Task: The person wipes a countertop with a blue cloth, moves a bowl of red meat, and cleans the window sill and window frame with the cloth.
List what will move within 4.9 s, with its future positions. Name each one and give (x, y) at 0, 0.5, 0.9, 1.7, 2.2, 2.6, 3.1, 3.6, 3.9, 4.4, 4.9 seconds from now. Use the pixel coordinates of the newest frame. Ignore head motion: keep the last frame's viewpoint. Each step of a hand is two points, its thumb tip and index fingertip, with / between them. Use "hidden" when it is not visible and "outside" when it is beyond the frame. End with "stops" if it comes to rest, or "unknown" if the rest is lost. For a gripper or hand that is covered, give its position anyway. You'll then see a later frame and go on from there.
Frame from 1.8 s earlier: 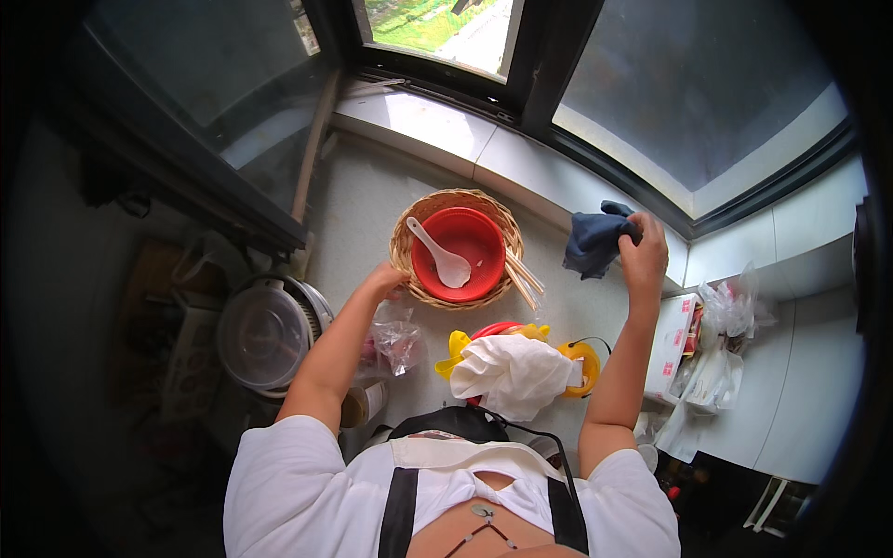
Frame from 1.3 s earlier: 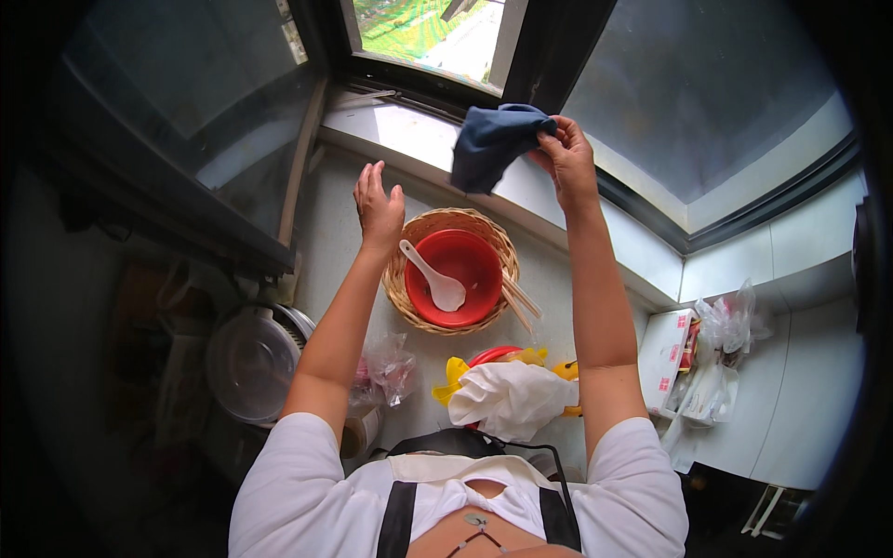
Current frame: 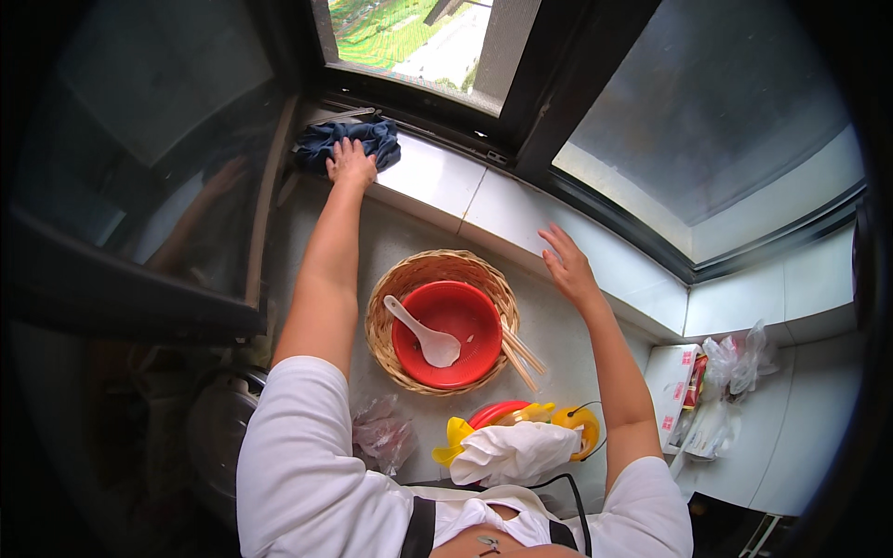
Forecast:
blue cloth: (349, 144) (497, 188) (341, 141) (479, 195) (364, 147) (389, 163) (389, 152) (530, 210) (557, 233) (466, 185) (551, 225)
left hand: (374, 156)/(358, 139) (510, 213)/(511, 195) (360, 150)/(347, 134) (487, 220)/(493, 198) (382, 159)/(379, 142) (397, 182)/(398, 166) (405, 161)/(401, 145) (543, 228)/(547, 214) (542, 223)/(563, 219) (391, 204)/(405, 180) (385, 206)/(401, 179)
right hand: (545, 252)/(542, 230) (555, 249)/(561, 233) (560, 264)/(569, 243) (557, 263)/(565, 240) (554, 265)/(564, 242) (555, 264)/(564, 240) (554, 265)/(565, 242) (580, 254)/(578, 245) (590, 254)/(600, 235) (458, 210)/(458, 185) (549, 236)/(555, 214)

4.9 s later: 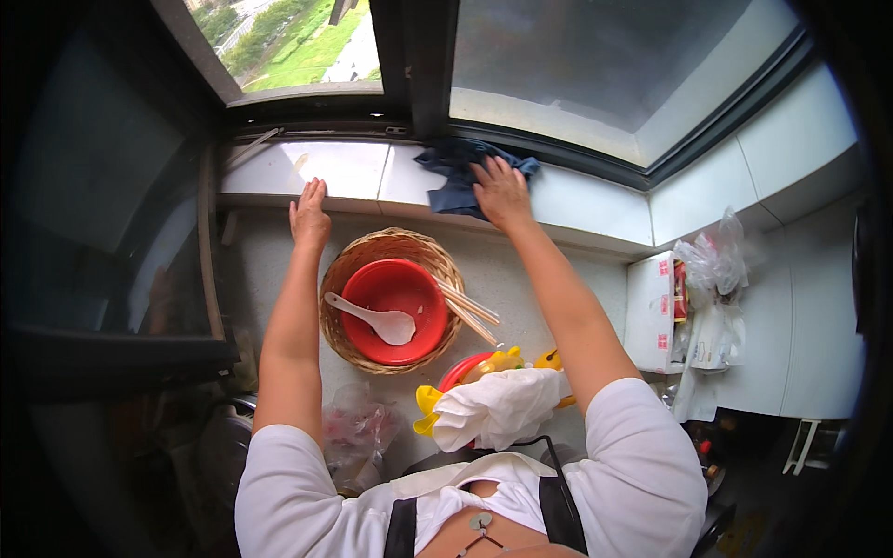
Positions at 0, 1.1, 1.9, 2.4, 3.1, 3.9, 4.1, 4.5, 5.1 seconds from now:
blue cloth: (474, 176) (611, 199) (590, 215) (501, 200) (575, 204) (615, 200) (602, 192) (599, 177) (451, 155)
left hand: (314, 212)/(321, 183) (435, 193)/(422, 193) (434, 192)/(427, 191) (423, 189)/(423, 193) (421, 186)/(420, 190) (420, 189)/(418, 191) (421, 190)/(419, 193) (427, 189)/(426, 193) (368, 167)/(378, 170)
right hand: (475, 187)/(475, 164) (610, 204)/(617, 189) (588, 225)/(592, 219) (516, 218)/(510, 201) (578, 219)/(578, 212) (607, 204)/(618, 196) (617, 201)/(616, 183) (606, 182)/(600, 160) (458, 146)/(437, 133)

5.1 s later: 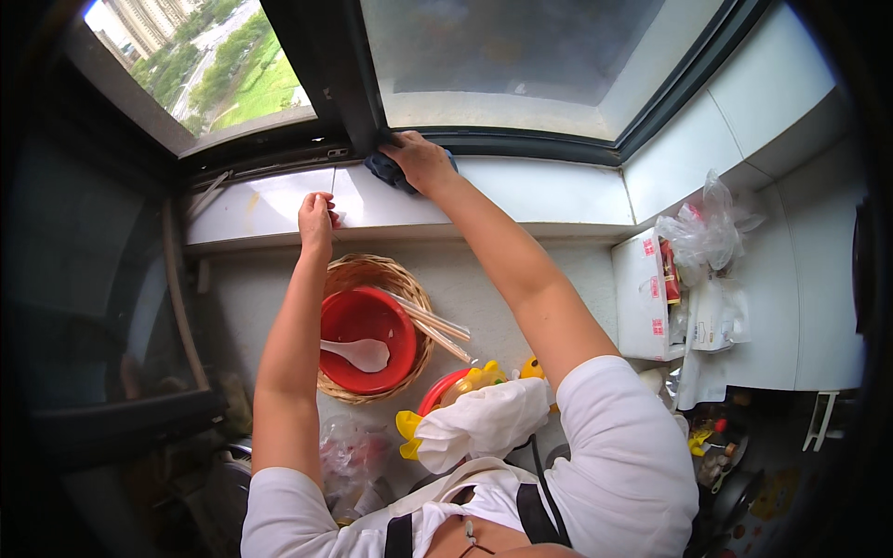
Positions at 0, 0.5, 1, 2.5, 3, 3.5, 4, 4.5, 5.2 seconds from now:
blue cloth: (402, 166) (524, 165) outside (503, 129) (335, 36) (434, 173) (419, 184) (468, 176) (414, 197)
left hand: (321, 195)/(332, 195) (397, 207)/(389, 199) (401, 222)/(389, 205) (401, 212)/(393, 203) (333, 213)/(333, 208) (337, 216)/(336, 207) (344, 211)/(351, 204) (318, 217)/(320, 213) (330, 206)/(336, 204)
right hand: (407, 156)/(384, 146) (552, 162)/(534, 145) outside (531, 132)/(505, 113) (370, 68)/(329, 59) (480, 174)/(458, 166) (408, 196)/(401, 173) (468, 181)/(462, 164) (413, 202)/(412, 190)

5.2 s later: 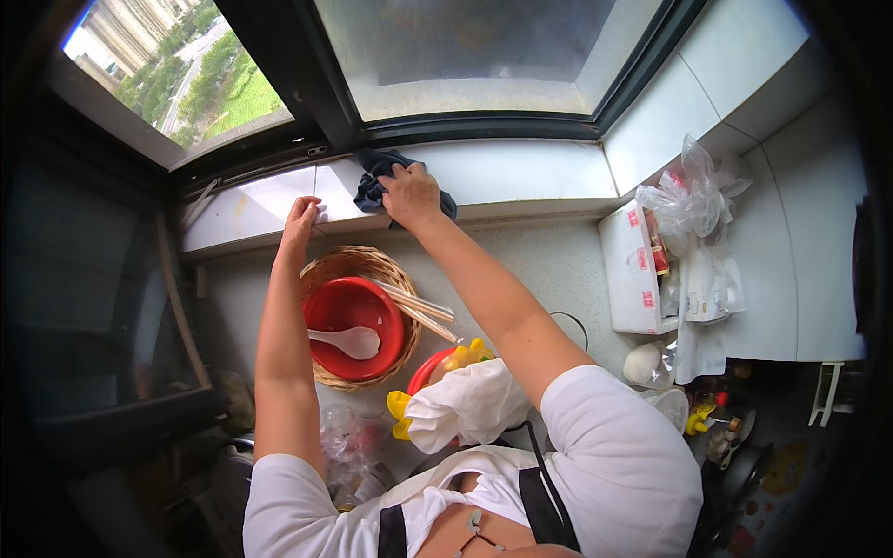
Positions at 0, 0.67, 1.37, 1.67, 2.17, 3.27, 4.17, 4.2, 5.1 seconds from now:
blue cloth: (393, 187) (551, 172) (579, 178) (462, 175) (549, 175) (496, 191) (559, 187) (566, 185) (578, 192)
left hand: (314, 204)/(320, 201) (333, 204)/(324, 204) (380, 218)/(354, 207) stops
right hand: (393, 192)/(391, 180) (544, 167)/(550, 157) (576, 165)/(587, 156) (462, 164)/(468, 153) (540, 159)/(548, 152) (498, 193)/(498, 183) (565, 177)/(573, 167) (570, 176)/(578, 166) (579, 189)/(581, 179)

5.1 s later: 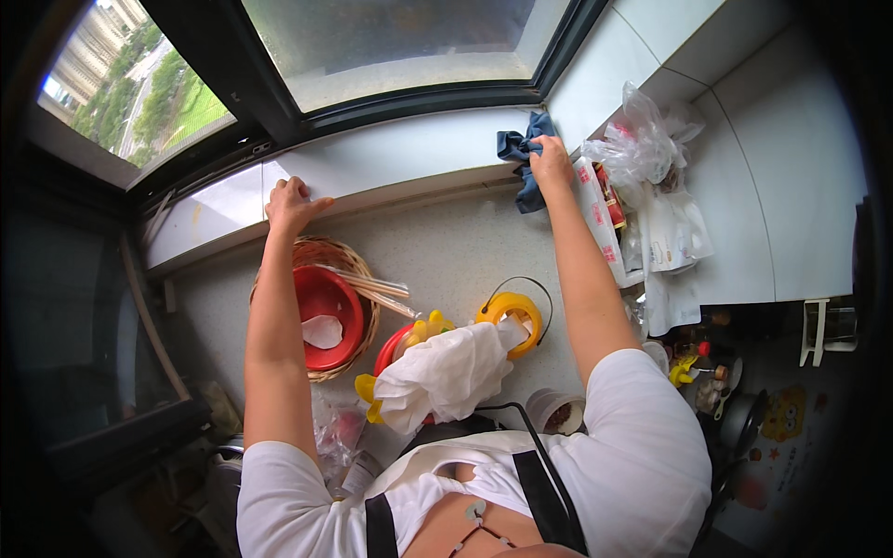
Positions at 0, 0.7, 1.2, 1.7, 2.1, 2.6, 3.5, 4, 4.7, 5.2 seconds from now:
blue cloth: (527, 158) (470, 208) (500, 226) (543, 254) (529, 240) (545, 145) (422, 140) (524, 132) (457, 135) (506, 133)
right hand: (528, 155)/(529, 144) (488, 185)/(513, 182) (518, 201)/(526, 182) (555, 285)/(543, 244) (536, 246)/(533, 227) (548, 161)/(551, 146) (426, 145)/(428, 131) (525, 124)/(531, 108) (463, 136)/(459, 118) (505, 129)/(507, 115)

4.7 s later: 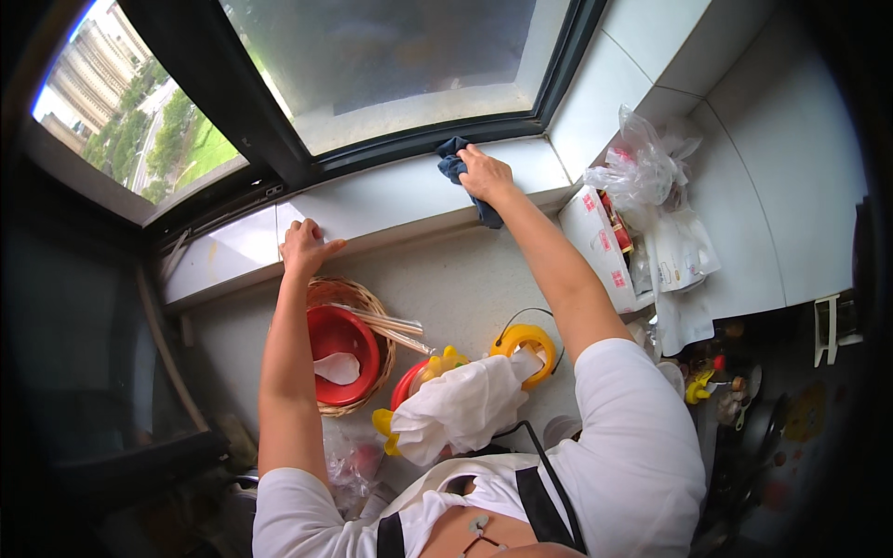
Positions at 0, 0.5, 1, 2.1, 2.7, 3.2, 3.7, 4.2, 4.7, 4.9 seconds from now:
blue cloth: (463, 172) (511, 166) (517, 169) (536, 168) (379, 199) (574, 73) (553, 154) (586, 125) stops
left hand: (341, 244)/(317, 239) (342, 245)/(317, 239) (339, 245)/(315, 240) (342, 243)/(318, 237) (342, 244)/(318, 239) (341, 243)/(317, 237) (342, 244)/(318, 237) (368, 236)/(353, 229) (399, 226)/(381, 219) (398, 226)/(381, 219)
right hand: (468, 172)/(464, 154) (510, 162)/(511, 148) (523, 162)/(522, 148) (532, 162)/(533, 145) (387, 204)/(380, 188) (584, 86)/(584, 79) (558, 144)/(555, 142) (600, 120)/(599, 114) (593, 125)/(600, 106) (595, 133)/(599, 110)

